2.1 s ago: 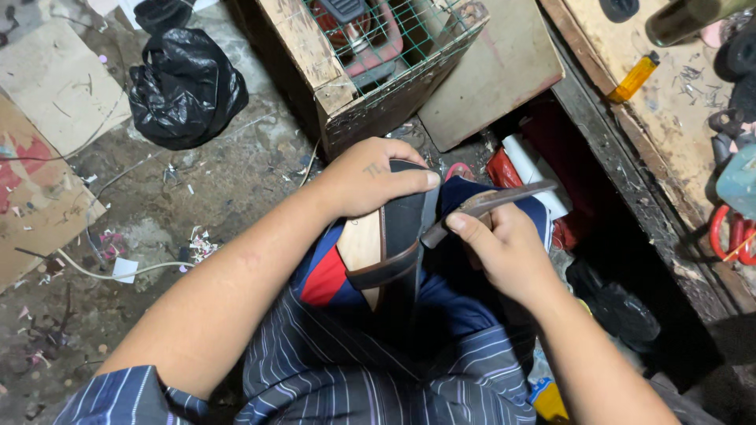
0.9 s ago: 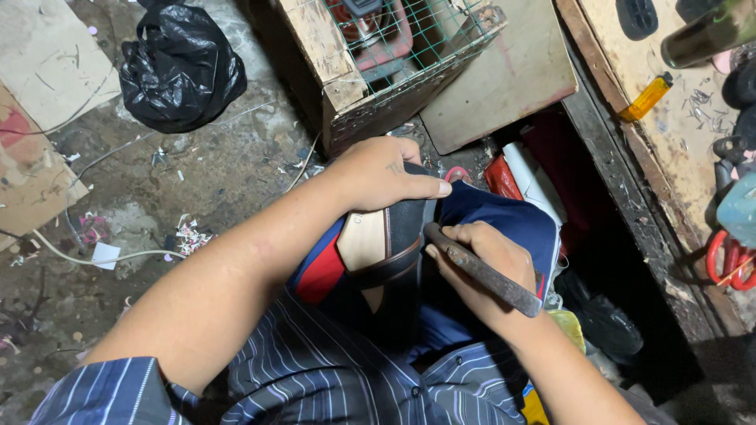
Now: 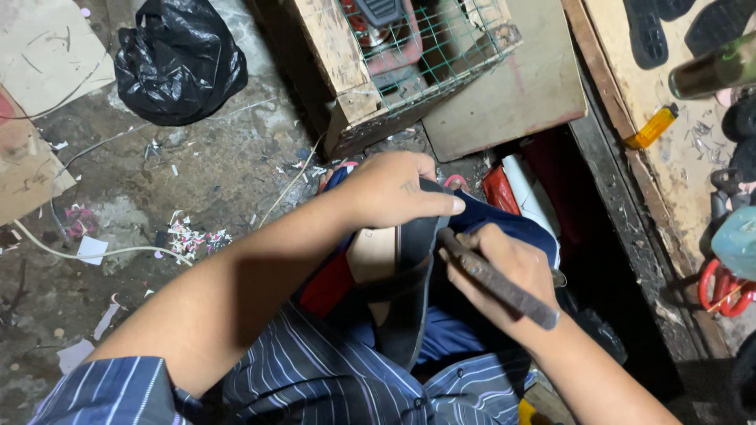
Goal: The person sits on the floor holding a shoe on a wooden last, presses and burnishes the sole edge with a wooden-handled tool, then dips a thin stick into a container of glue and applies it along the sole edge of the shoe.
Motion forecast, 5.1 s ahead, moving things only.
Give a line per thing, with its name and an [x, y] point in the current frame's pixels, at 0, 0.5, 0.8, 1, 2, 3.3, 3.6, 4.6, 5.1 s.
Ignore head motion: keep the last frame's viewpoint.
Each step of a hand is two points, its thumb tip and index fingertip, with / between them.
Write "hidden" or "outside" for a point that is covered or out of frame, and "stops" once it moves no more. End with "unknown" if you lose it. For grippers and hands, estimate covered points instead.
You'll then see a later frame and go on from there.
black strapped shoe on wooden last: [399, 260] [391, 256] [377, 262] [377, 262] [384, 262] [421, 295] [422, 293] [406, 267] [377, 257]
metal cobbler's pincer tool: [496, 279] [502, 269] [488, 283] [479, 277] [487, 240] [504, 355] [499, 346] [504, 338] [448, 314]
left hand: [453, 212]/[426, 194] [449, 209]/[422, 191] [432, 220]/[402, 187] [433, 219]/[403, 190] [435, 207]/[412, 185] [452, 236]/[423, 219] [451, 236]/[423, 214] [451, 211]/[422, 182] [422, 207]/[400, 194]
right hand: [445, 261]/[470, 251] [454, 260]/[482, 265] [445, 288]/[447, 280] [432, 283]/[435, 277] [426, 260]/[440, 258] [476, 334]/[486, 304] [472, 328]/[482, 297] [480, 330]/[499, 298] [426, 298]/[440, 264]

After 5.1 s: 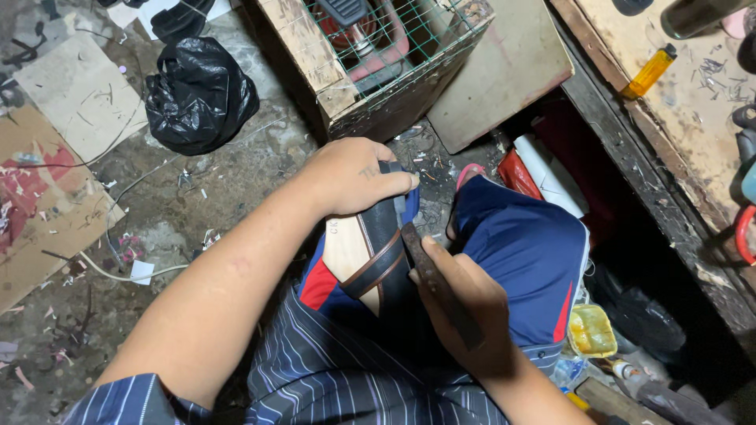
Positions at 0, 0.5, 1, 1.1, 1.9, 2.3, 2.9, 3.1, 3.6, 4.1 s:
metal cobbler's pincer tool: [441, 287] [433, 268] [436, 268] [438, 275] [474, 241] [463, 263] [467, 212] [459, 236] [475, 262] [471, 268]
left hand: [409, 187]/[392, 180] [414, 168]/[392, 179] [406, 159]/[383, 184] [400, 156]/[382, 184] [395, 155]/[385, 180] [403, 159]/[382, 183] [415, 165]/[391, 188] [416, 162]/[391, 181] [425, 176]/[399, 165] [429, 174]/[397, 170]
right hand: [419, 275]/[425, 237] [418, 258]/[419, 226] [415, 256]/[419, 224] [414, 253]/[418, 220] [441, 238]/[444, 212] [431, 266]/[431, 238] [425, 237]/[426, 228] [415, 241]/[421, 237] [431, 253]/[463, 261] [433, 254]/[465, 255]

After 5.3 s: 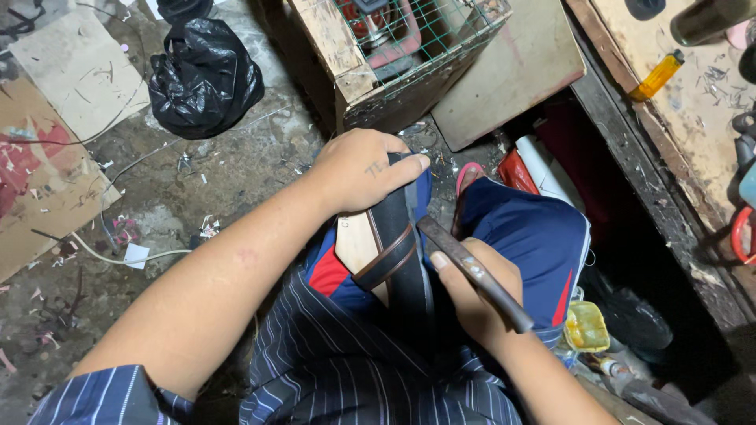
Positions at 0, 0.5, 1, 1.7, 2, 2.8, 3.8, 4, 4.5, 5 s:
black strapped shoe on wooden last: [387, 238] [387, 235] [394, 243] [399, 238] [398, 236] [442, 202] [412, 267] [417, 237] [397, 209] [392, 206]
metal cobbler's pincer tool: [475, 272] [469, 273] [496, 201] [480, 266] [468, 211] [560, 303] [559, 335] [577, 355] [541, 365] [487, 304]
left hand: [425, 165]/[409, 165] [429, 163]/[398, 173] [447, 167]/[415, 170] [428, 151]/[411, 176] [422, 151]/[410, 172] [446, 259]/[470, 160] [377, 236]/[422, 232] [386, 232]/[421, 211] [369, 217]/[397, 183] [361, 218]/[403, 199]
right hand: [440, 261]/[446, 262] [431, 256]/[443, 259] [443, 223]/[453, 229] [451, 251]/[459, 250] [438, 199]/[447, 202] [498, 273]/[512, 260] [494, 330]/[503, 306] [513, 331]/[527, 320] [492, 329]/[509, 326] [439, 291]/[441, 278]

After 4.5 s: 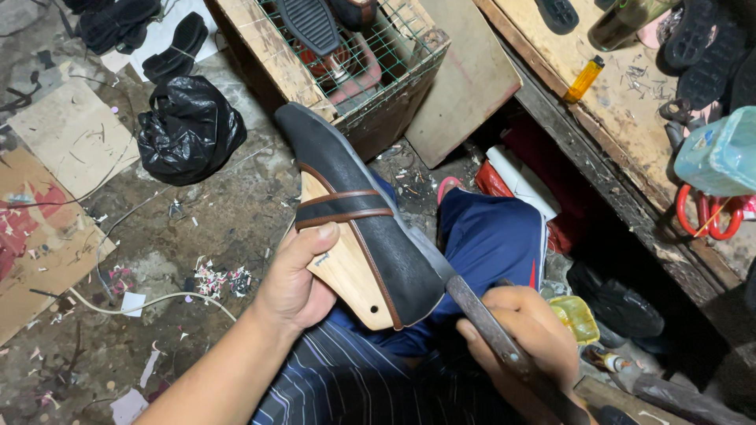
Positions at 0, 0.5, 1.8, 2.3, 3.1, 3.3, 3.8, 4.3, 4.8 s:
black strapped shoe on wooden last: [358, 222] [359, 222] [358, 186] [364, 184] [359, 187] [349, 184] [360, 210] [366, 233] [357, 208]
metal cobbler's pincer tool: [508, 352] [453, 300] [449, 295] [453, 290] [478, 274] [509, 265] [513, 345] [471, 352] [452, 305]
left hand: [331, 231]/[357, 199] [330, 235]/[370, 214] [333, 203]/[370, 181] [343, 204]/[375, 180] [338, 205]/[373, 177] [317, 214]/[359, 173] [329, 218]/[364, 180] [335, 236]/[371, 205] [331, 231]/[365, 205]
right hand: [461, 324]/[475, 318] [408, 294]/[409, 282] [404, 286]/[425, 289] [405, 281]/[425, 286] [425, 262]/[431, 261] [461, 258]/[459, 238] [452, 333]/[459, 324] [430, 323]/[457, 329] [403, 303]/[422, 308]

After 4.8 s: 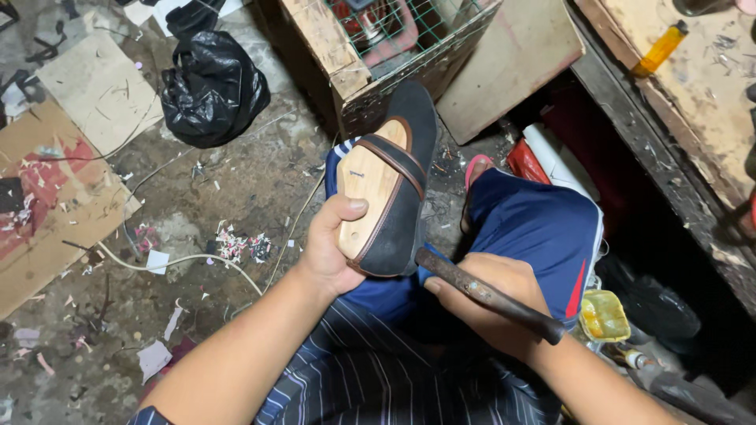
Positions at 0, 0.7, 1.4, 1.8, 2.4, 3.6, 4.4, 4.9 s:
black strapped shoe on wooden last: [389, 183] [394, 157] [385, 161] [387, 158] [377, 224] [365, 253] [432, 244] [444, 234]
metal cobbler's pincer tool: [487, 295] [475, 294] [492, 254] [476, 248] [491, 271] [432, 233] [570, 280] [536, 334]
left hand: [359, 206]/[397, 180] [363, 183]/[407, 160] [353, 183]/[397, 160] [358, 183]/[397, 165] [281, 155]/[301, 71] [354, 142]/[363, 141] [469, 299]/[441, 183] [460, 271]/[477, 207]
right hand: [433, 288]/[452, 295] [429, 272]/[456, 282] [434, 255]/[452, 265] [429, 247]/[443, 253] [431, 320]/[434, 255] [393, 221]/[399, 216] [497, 252]/[501, 244] [487, 303]/[513, 299]

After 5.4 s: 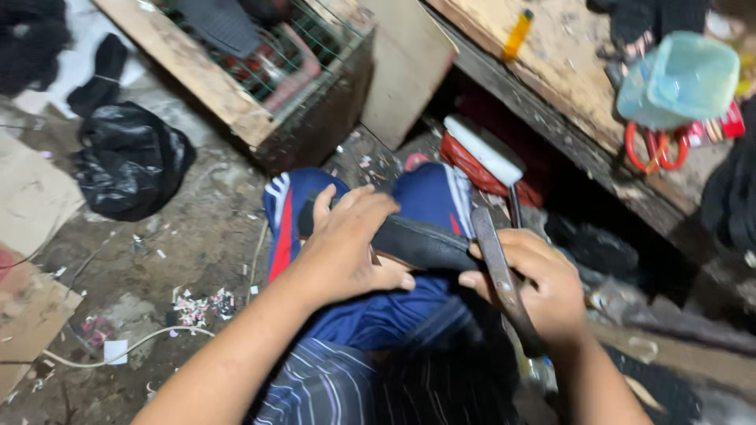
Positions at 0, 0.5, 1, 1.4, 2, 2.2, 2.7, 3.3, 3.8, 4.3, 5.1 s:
black strapped shoe on wooden last: [396, 242] [399, 252] [383, 249] [381, 248] [386, 238] [384, 238] [380, 225] [381, 231] [375, 221] [346, 207] [204, 250]
metal cobbler's pincer tool: [502, 281] [535, 325] [469, 278] [467, 266] [527, 254] [506, 241] [487, 227] [476, 333] hidden hidden hidden
left hand: [408, 286]/[395, 201] [411, 294]/[405, 230] [412, 293]/[407, 226] [345, 190]/[316, 187] [358, 167]/[336, 173] [357, 165]/[336, 162] [349, 152]/[329, 153] [346, 159]/[318, 154] [384, 253]/[401, 271] [335, 227]/[374, 237] [237, 272]/[270, 297]
right hand: [461, 281]/[478, 248] [491, 319]/[511, 317] [436, 272]/[461, 266] [439, 284]/[444, 251] [493, 277]/[494, 259] [469, 268]/[476, 256] [438, 246]/[452, 239] [473, 335]/[483, 305] [423, 286]/[438, 249] [487, 284]/[477, 277] [467, 274]/[468, 278]

